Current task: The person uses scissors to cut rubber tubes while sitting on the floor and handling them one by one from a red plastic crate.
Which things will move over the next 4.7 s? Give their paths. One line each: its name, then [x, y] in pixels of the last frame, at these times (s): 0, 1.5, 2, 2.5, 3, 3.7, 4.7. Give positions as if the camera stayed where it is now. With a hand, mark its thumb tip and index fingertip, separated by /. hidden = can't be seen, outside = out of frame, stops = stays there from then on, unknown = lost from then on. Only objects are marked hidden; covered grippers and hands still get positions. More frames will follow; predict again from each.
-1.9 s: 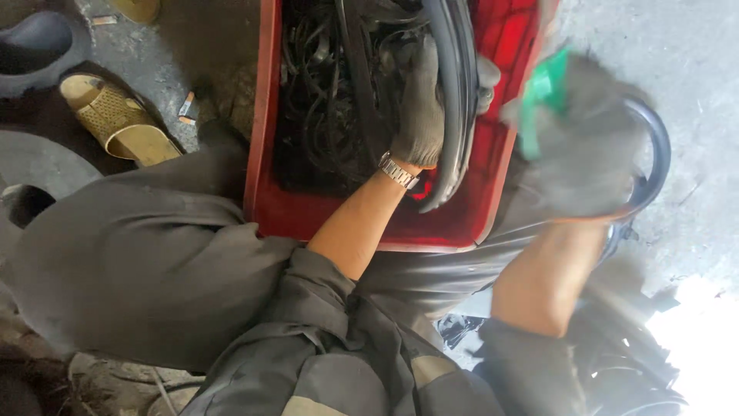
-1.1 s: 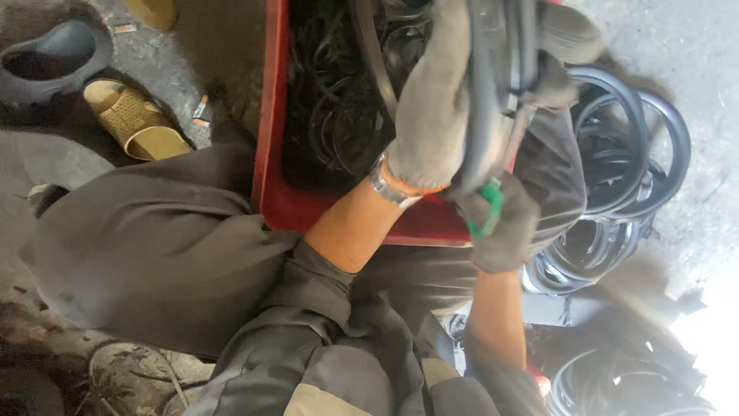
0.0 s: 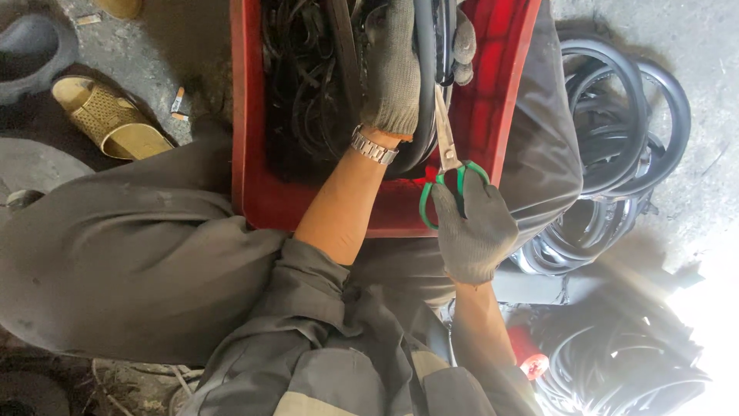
green-handled scissors: [450, 159] [455, 154] [456, 143] [463, 123] [469, 97] [493, 38] [434, 153]
bunch of black rubber rings: [434, 69] [438, 73] [436, 71] [441, 70] [441, 67] [455, 67] [401, 67]
left hand: outside/[455, 1] outside/[459, 11] outside/[457, 9] [413, 0]/[449, 31] outside/[456, 13] outside outside
right hand: [437, 187]/[465, 167] [439, 180]/[469, 163] [440, 171]/[473, 153] [445, 157]/[482, 138] [455, 138]/[494, 113] [496, 87]/[516, 70] [434, 185]/[442, 162]

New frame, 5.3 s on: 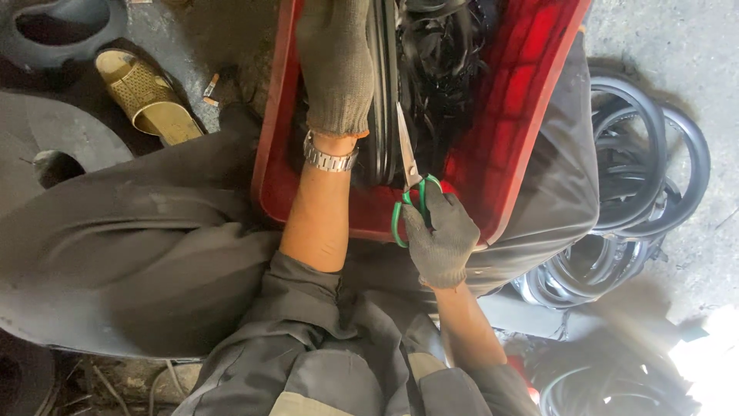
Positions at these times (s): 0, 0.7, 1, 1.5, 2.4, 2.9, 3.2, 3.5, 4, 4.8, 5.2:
green-handled scissors: [412, 173] [421, 155] [419, 141] [444, 74] [512, 181] [444, 190] [426, 183] [425, 174] [423, 165] [440, 135] [449, 97]
bunch of black rubber rings: [385, 81] [400, 81] [398, 80] [415, 82] [520, 116] [442, 90] [426, 78] [421, 79] [416, 84] [426, 86] [428, 78]
left hand: [349, 0]/outside outside/[402, 5] outside/[397, 0] [404, 9]/outside [505, 65]/[522, 40] [451, 7]/outside [416, 2]/outside outside [403, 5]/[413, 6] [422, 12]/[427, 22] [424, 22]/outside
right hand: [406, 205]/[423, 183] [407, 191]/[431, 170] [406, 181]/[428, 158] [437, 120]/[454, 95] [473, 215]/[476, 188] [438, 222]/[453, 197] [417, 214]/[438, 193] [411, 203]/[433, 185] [407, 197]/[431, 188] [425, 174]/[446, 152] [433, 140]/[451, 115]

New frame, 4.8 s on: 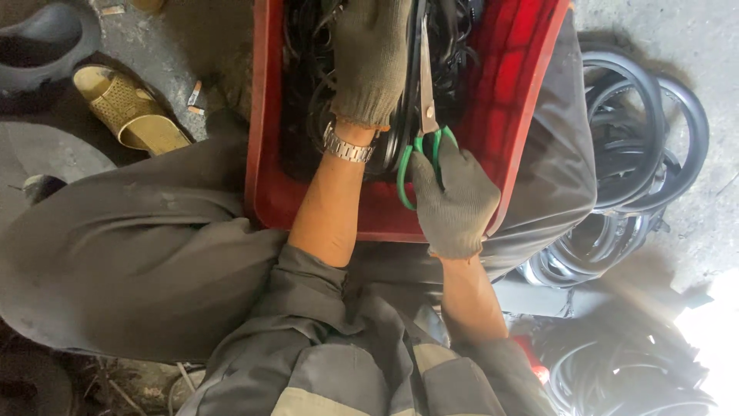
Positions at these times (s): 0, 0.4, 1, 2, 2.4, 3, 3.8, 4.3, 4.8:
green-handled scissors: [428, 117] [434, 76] [461, 3] [471, 110] [484, 166] [434, 157] [433, 132] [451, 88] [486, 5]
bunch of black rubber rings: [411, 69] [412, 60] [420, 61] [430, 90] [502, 85] [435, 68] [424, 66] [435, 69] [445, 66]
left hand: outside/[407, 5] [403, 3]/outside outside outside [501, 16]/[506, 12] outside outside/[422, 1] outside [439, 1]/outside
right hand: [417, 157]/[435, 134] [421, 121]/[438, 95] [461, 43]/[468, 33] [487, 137]/[460, 135] [478, 192]/[469, 174] [421, 189]/[438, 169] [420, 168]/[434, 154] [439, 132]/[452, 118] [486, 37]/[483, 34]

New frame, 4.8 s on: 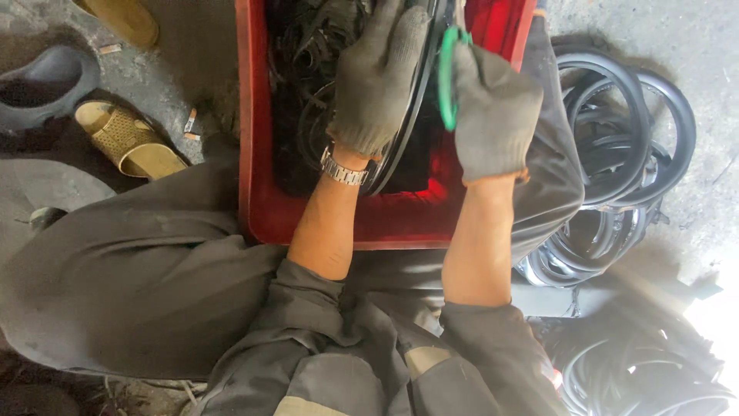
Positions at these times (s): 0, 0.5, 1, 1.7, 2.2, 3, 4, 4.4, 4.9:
green-handled scissors: [457, 23] [431, 140] [462, 180] [452, 184] [452, 182] [450, 179] [449, 182] [420, 180] [416, 178]
bunch of black rubber rings: [424, 81] [414, 106] [465, 100] [452, 93] [451, 94] [447, 93] [426, 92] [413, 92] [409, 94]
left hand: [412, 23]/outside [411, 3]/[422, 11] [461, 45]/[466, 48] [445, 32]/[448, 19] [447, 33]/[453, 21] [440, 30]/[442, 19] [421, 22]/[420, 10] [405, 20]/[409, 14] [401, 23]/[404, 12]
right hand: [460, 53]/[458, 50] [412, 185]/[419, 159] [448, 204]/[452, 190] [437, 212]/[468, 191] [436, 210]/[471, 189] [440, 206]/[468, 186] [445, 213]/[452, 189] [415, 213]/[425, 192] [404, 209]/[425, 187]

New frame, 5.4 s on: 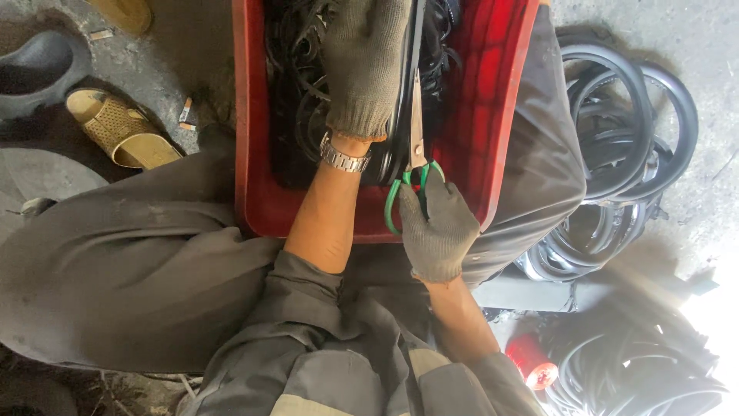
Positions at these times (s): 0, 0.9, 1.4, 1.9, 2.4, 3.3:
green-handled scissors: [418, 153] [443, 83] [505, 17] [457, 177] [513, 190] [436, 178]
bunch of black rubber rings: [409, 69] [421, 75] [445, 82] [442, 94] [521, 102] [443, 77]
left hand: [395, 1]/[404, 1] [419, 9]/outside [448, 22]/outside [457, 9]/[464, 5] [502, 66]/[506, 46] [444, 16]/outside
right hand: [403, 188]/[423, 169] [431, 126]/[445, 110] [489, 54]/[484, 30] [450, 205]/[446, 183] [507, 214]/[490, 195] [433, 207]/[443, 190]

